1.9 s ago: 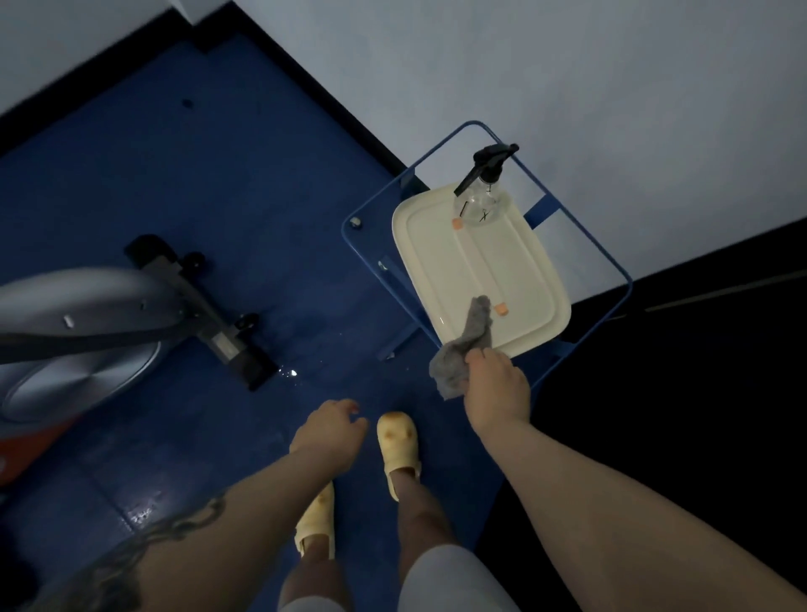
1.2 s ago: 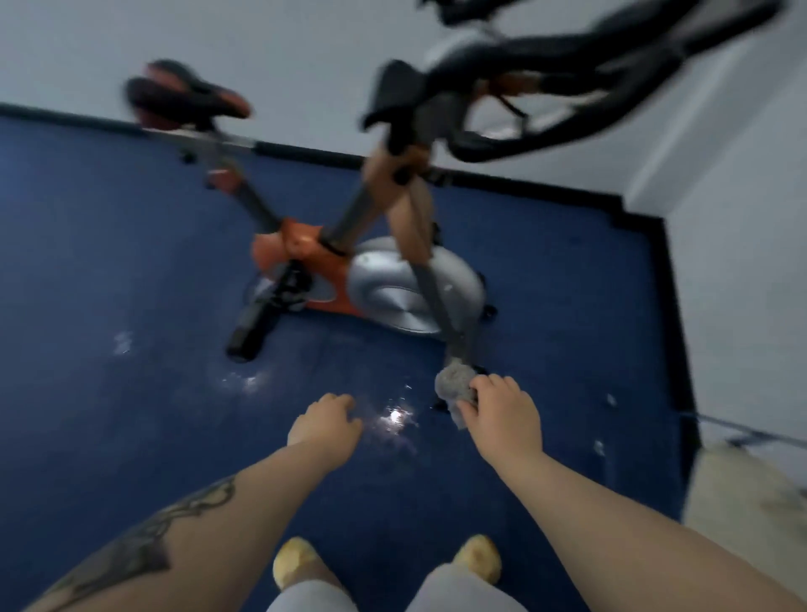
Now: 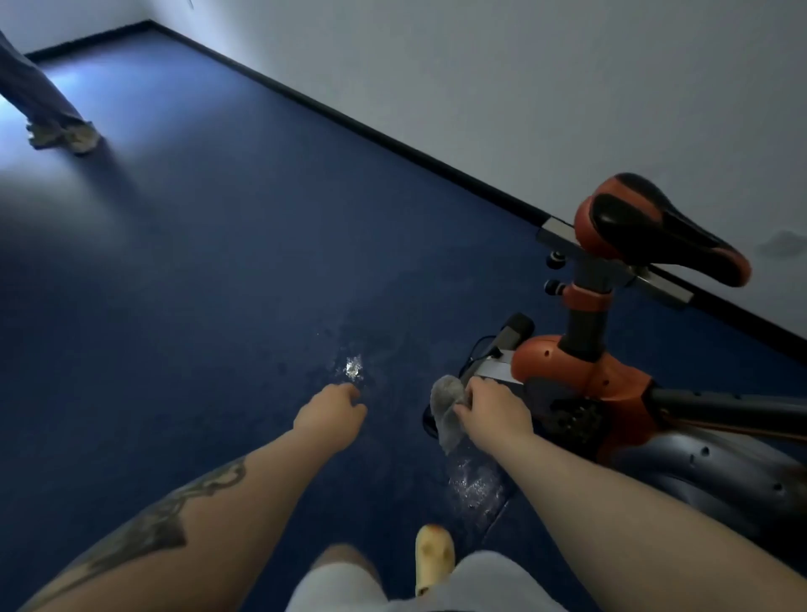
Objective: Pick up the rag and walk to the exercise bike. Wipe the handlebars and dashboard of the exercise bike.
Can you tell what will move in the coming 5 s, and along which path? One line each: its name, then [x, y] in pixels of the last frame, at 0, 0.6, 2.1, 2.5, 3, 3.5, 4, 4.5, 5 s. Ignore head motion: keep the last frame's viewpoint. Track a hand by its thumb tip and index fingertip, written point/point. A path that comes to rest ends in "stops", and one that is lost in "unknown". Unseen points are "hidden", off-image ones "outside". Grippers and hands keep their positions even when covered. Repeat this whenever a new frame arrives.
gray rag: [448, 409] [412, 267] [575, 141] [653, 137] [760, 146] outside outside outside outside
left hand: [357, 401]/[357, 388] [346, 245]/[352, 250] [556, 126]/[564, 134] [626, 131]/[634, 141] [748, 151]/[755, 165] outside outside outside outside
right hand: [456, 397]/[468, 396] [420, 262]/[429, 270] [584, 143]/[582, 154] [665, 142]/[661, 151] [770, 159]/[758, 165] outside outside outside outside

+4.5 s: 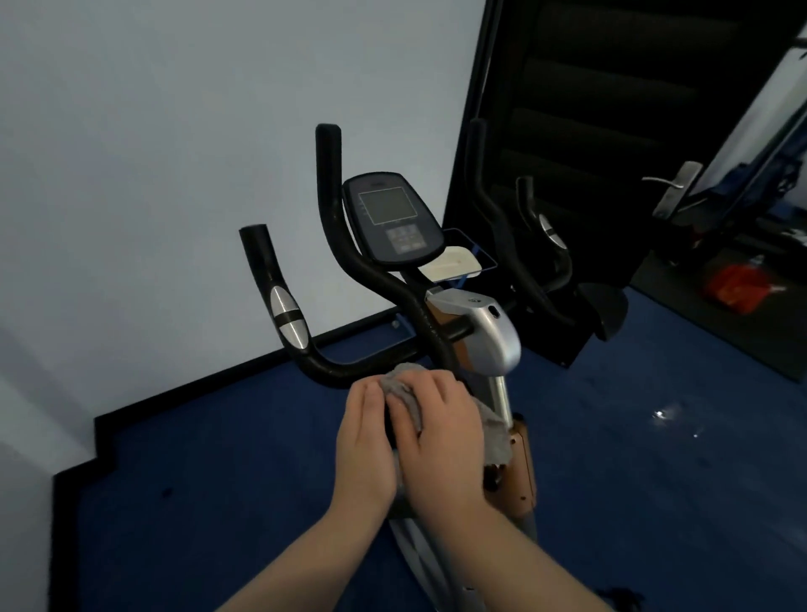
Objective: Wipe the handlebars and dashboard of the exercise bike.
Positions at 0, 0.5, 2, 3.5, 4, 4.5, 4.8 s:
gray rag: [435, 404] [440, 445] [458, 409] [418, 307] [452, 355] [437, 333] [425, 313]
left hand: [372, 383]/[403, 384] [377, 388]/[406, 385] [377, 375]/[406, 381] [394, 314]/[405, 315] [406, 329]/[413, 332] [402, 329]/[408, 325] [362, 298]/[368, 286]
right hand: [395, 395]/[391, 383] [422, 433]/[418, 427] [460, 390]/[448, 375] [402, 332]/[407, 321] [449, 373]/[446, 350] [433, 340]/[431, 320] [422, 327]/[420, 308]

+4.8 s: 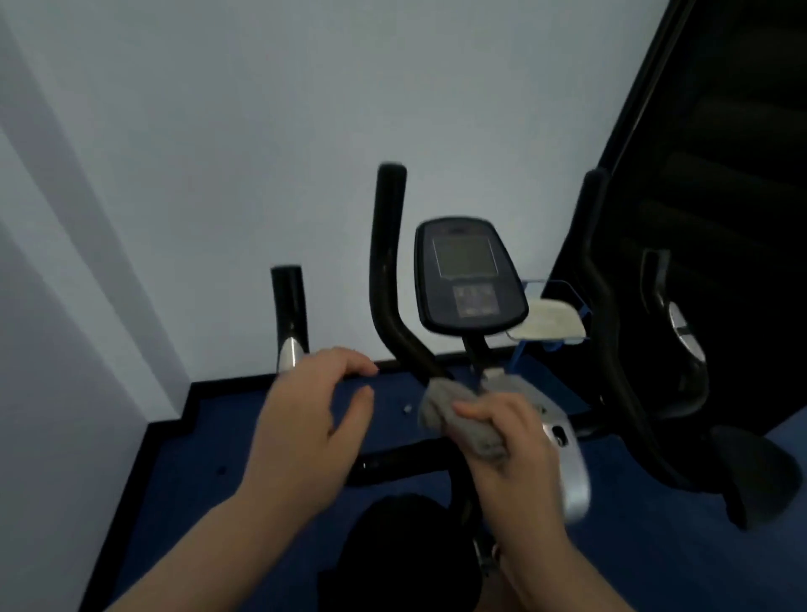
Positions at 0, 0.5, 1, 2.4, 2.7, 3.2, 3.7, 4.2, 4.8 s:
gray rag: [456, 416] [384, 320] [407, 285] [398, 212] [404, 249] [411, 199] [387, 219] [406, 172] [386, 273]
left hand: [368, 385]/[379, 372] [320, 282]/[325, 268] [322, 284]/[327, 271] [318, 286]/[328, 277] stops
right hand: [451, 431]/[447, 410] [388, 317]/[378, 317] [411, 289]/[405, 290] [405, 225]/[385, 191] [396, 248]/[384, 247] [407, 194]/[398, 206] [399, 246]/[370, 206] [401, 156]/[395, 162] [398, 296]/[369, 266]

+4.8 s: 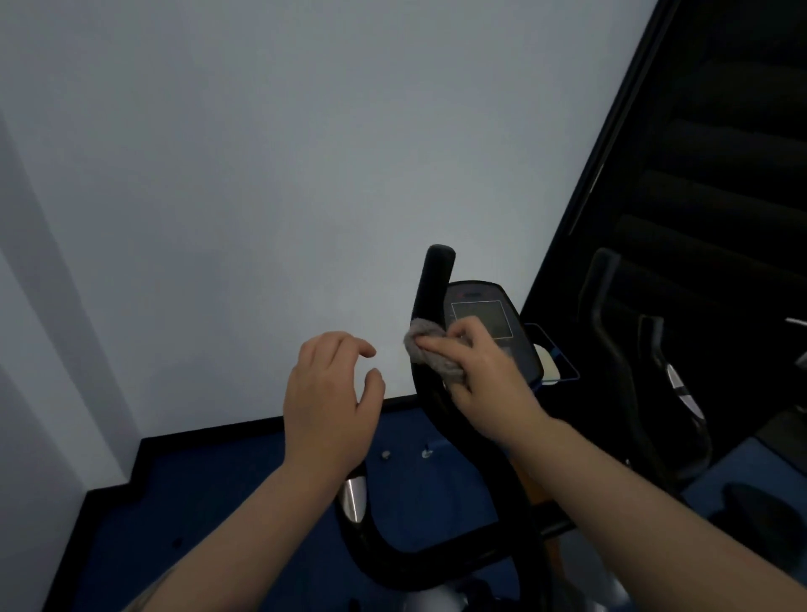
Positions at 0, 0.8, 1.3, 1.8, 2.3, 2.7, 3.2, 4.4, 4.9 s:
gray rag: [431, 348] [564, 600] [561, 547] [562, 497] [576, 549] [555, 535] [564, 536] [458, 554] [417, 570]
left hand: [370, 370]/[373, 358] [500, 495]/[509, 466] [504, 531]/[507, 462] [497, 528]/[503, 465] [497, 531]/[500, 466] [498, 530]/[500, 466] [495, 520]/[497, 463] [359, 477]/[380, 465] [330, 438]/[360, 422]
right hand: [443, 372]/[414, 341] outside/[533, 582] [578, 568]/[562, 528] [559, 508]/[553, 473] [597, 546]/[556, 506] [560, 549]/[544, 509] [572, 510]/[553, 493] [478, 576]/[431, 532] [398, 567]/[414, 542]

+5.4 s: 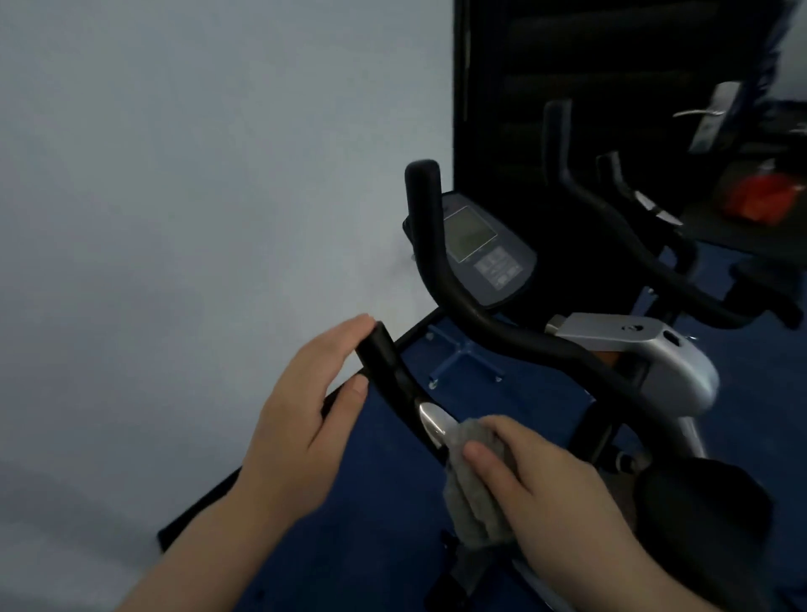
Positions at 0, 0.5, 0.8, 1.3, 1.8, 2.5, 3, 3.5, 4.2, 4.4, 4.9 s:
gray rag: [475, 482] [407, 413] [375, 358] [380, 332] [460, 472] [572, 457] [576, 446] [570, 442] [432, 422] [384, 359] [386, 374]
left hand: [359, 375]/[374, 319] [359, 376]/[362, 312] [357, 379]/[349, 316] [355, 348]/[374, 295] [456, 396]/[447, 407] [454, 388]/[446, 405] [453, 390]/[443, 407] [454, 387]/[445, 405] [374, 352]/[385, 308] [351, 348]/[379, 306] [352, 352]/[378, 305]
right hand: [453, 465]/[449, 456] [411, 387]/[414, 361] [371, 354]/[362, 304] [373, 332]/[373, 297] [471, 492]/[482, 438] [603, 441]/[584, 429] [599, 429]/[590, 419] [576, 447]/[638, 423] [404, 439]/[450, 383] [366, 354]/[393, 355] [380, 398]/[400, 337]

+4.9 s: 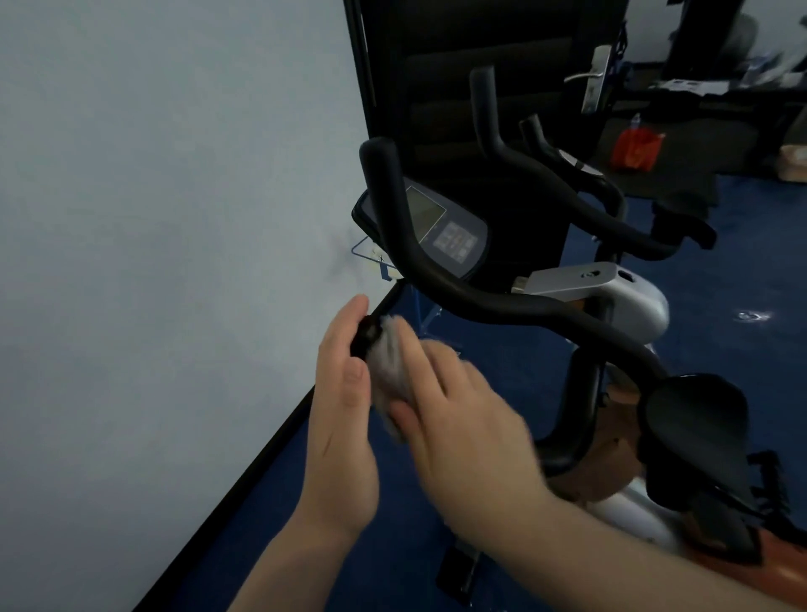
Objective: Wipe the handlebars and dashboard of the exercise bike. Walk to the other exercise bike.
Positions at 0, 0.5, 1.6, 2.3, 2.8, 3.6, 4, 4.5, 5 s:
gray rag: [388, 368] [503, 431] [475, 397] [556, 431] [804, 455] [761, 468] outside outside hidden
left hand: [356, 353]/[365, 298] [476, 378]/[486, 325] [449, 372]/[447, 336] [517, 485]/[508, 402] [698, 474]/[698, 397] [705, 480]/[694, 408] outside/[640, 548] outside outside
right hand: [390, 395]/[393, 327] [511, 434]/[503, 396] [478, 404]/[459, 372] [554, 481]/[546, 423] outside [739, 473]/[731, 455] outside outside unknown

